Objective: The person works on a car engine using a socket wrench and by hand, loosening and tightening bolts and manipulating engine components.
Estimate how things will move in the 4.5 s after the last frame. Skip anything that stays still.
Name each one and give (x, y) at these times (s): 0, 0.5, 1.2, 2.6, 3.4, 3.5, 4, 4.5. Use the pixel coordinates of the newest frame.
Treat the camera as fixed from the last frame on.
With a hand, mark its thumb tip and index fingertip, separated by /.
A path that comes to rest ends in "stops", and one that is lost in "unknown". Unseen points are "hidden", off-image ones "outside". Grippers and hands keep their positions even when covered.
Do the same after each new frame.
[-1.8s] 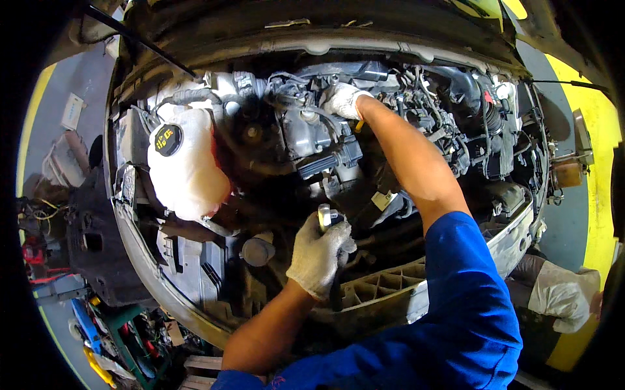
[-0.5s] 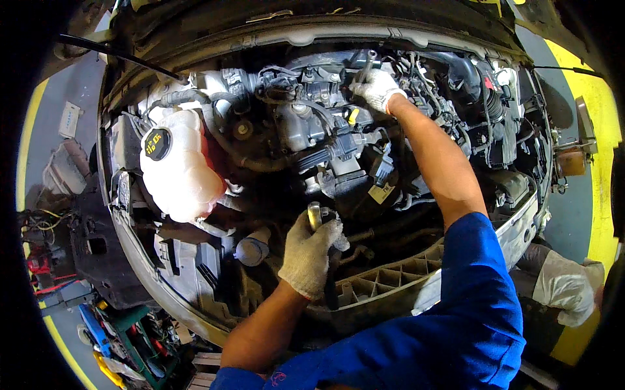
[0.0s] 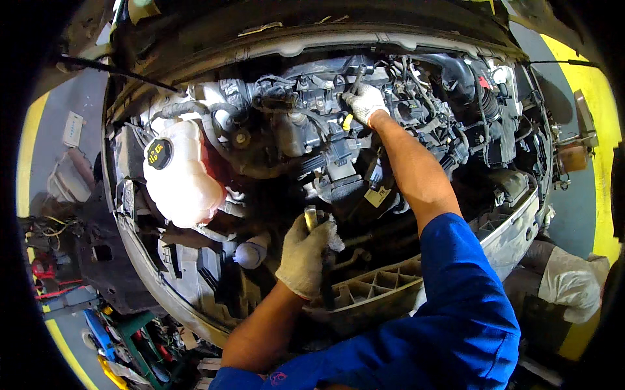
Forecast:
ratchet wrench with black handle: (320, 255) (333, 91) (326, 79) hidden (323, 82) (324, 76) (295, 68) (308, 77)
long metal socket extension bar: (356, 81) (332, 75) hidden hidden hidden hidden (331, 81) hidden
left hand: (328, 222)/(328, 217) (336, 78)/(334, 94) (350, 63)/(346, 75) (352, 52)/(362, 45) (341, 60)/(342, 73) (345, 58)/(339, 69) (281, 79)/(262, 72) (298, 80)/(304, 83)
right hand: (343, 97)/(351, 95) (330, 101)/(331, 97) (336, 100)/(336, 97) (337, 81)/(329, 78) (326, 97)/(331, 96) (330, 95)/(335, 94) (335, 96)/(335, 93) (334, 52)/(331, 54)

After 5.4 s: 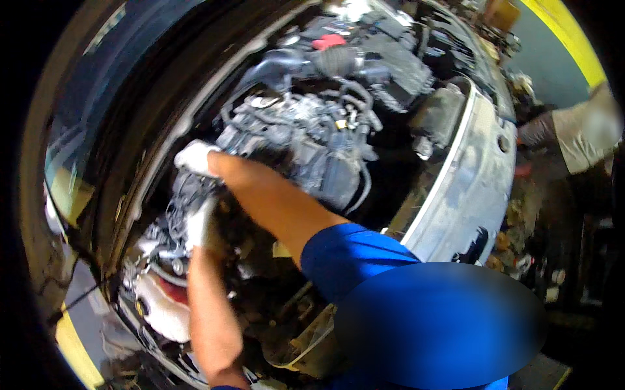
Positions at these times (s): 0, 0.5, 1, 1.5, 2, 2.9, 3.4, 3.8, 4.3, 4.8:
ratchet wrench with black handle: (190, 190) (187, 189) (183, 188) (185, 180) (192, 180) (143, 150) (144, 153) (136, 164) (138, 152) (138, 152)
left hand: (212, 194)/(214, 186) (206, 202)/(212, 205) (188, 206)/(180, 191) (189, 189)/(176, 169) (194, 185)/(181, 165) (148, 160)/(148, 135) (137, 153)/(139, 140) (125, 158)/(122, 143) (207, 180)/(205, 181) (204, 169)/(200, 170)
right hand: (176, 167)/(179, 169) (182, 169)/(183, 168) (184, 157)/(186, 162) (183, 157)/(187, 163) (210, 181)/(212, 173) (224, 180)/(229, 177) (218, 185)/(221, 177) (218, 186)/(222, 178) (214, 187)/(222, 178) (220, 177)/(225, 177)

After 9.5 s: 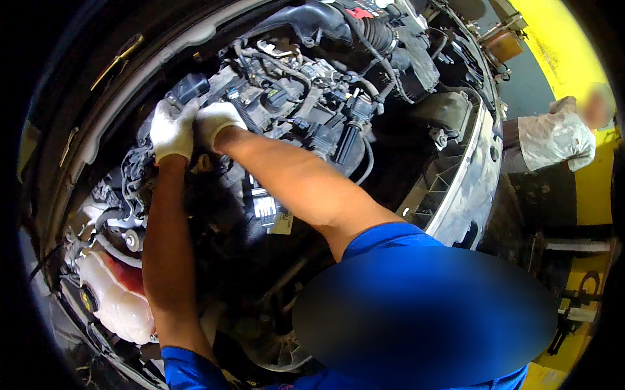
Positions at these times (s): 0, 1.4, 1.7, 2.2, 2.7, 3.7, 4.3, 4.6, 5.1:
left hand: (195, 102)/(181, 110) (202, 98)/(188, 103) (203, 102)/(192, 99) (200, 100)/(188, 98) (205, 100)/(195, 102) (199, 101)/(189, 98) (200, 99)/(188, 99) (205, 94)/(185, 95) (206, 96)/(190, 97)
right hand: (202, 135)/(205, 131) (202, 129)/(211, 124) (199, 129)/(208, 123) (201, 125)/(207, 117) (202, 125)/(209, 114) (199, 129)/(205, 116) (204, 125)/(213, 119) stops

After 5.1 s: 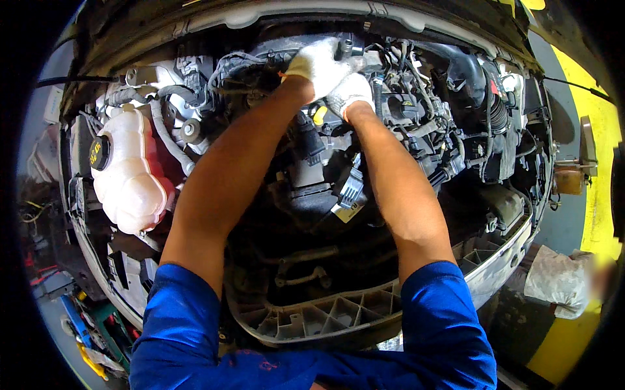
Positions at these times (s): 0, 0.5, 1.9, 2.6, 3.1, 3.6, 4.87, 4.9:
long metal socket extension bar: (346, 51) hidden (333, 63) (333, 61) (332, 58) (329, 58) (384, 82) (406, 78)
left hand: (354, 63)/(335, 52) (354, 51)/(332, 39) (409, 317)/(408, 303) (411, 316)/(408, 304) (410, 314)/(408, 301) (411, 314)/(409, 300) (409, 317)/(401, 302) (409, 317)/(402, 302)
right hand: (325, 82)/(332, 80) (320, 82)/(327, 77) (339, 64)/(350, 64) (336, 65)/(345, 64) (336, 63)/(346, 61) (332, 62)/(347, 61) (401, 67)/(395, 59) (415, 66)/(410, 58)

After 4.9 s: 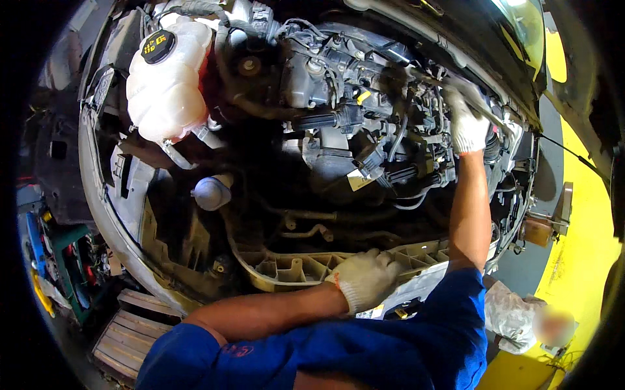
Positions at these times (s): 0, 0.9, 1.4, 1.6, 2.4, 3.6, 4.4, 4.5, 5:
long metal socket extension bar: (461, 95) (426, 74) (429, 72) (432, 75) hidden (440, 83) stops
left hand: (394, 284)/(389, 270) (394, 282)/(390, 273) (393, 283)/(389, 271) (393, 283)/(390, 271) (392, 275)/(387, 264) (401, 253)/(385, 230) (392, 226)/(380, 209) (397, 183)/(385, 169) outside
right hand: (451, 90)/(448, 83) (406, 76)/(411, 75) (408, 69)/(420, 75) (409, 75)/(418, 73) (465, 306)/(462, 302) (426, 337)/(425, 334) (408, 230)/(410, 224) (408, 231)/(412, 223) (414, 240)/(424, 231)

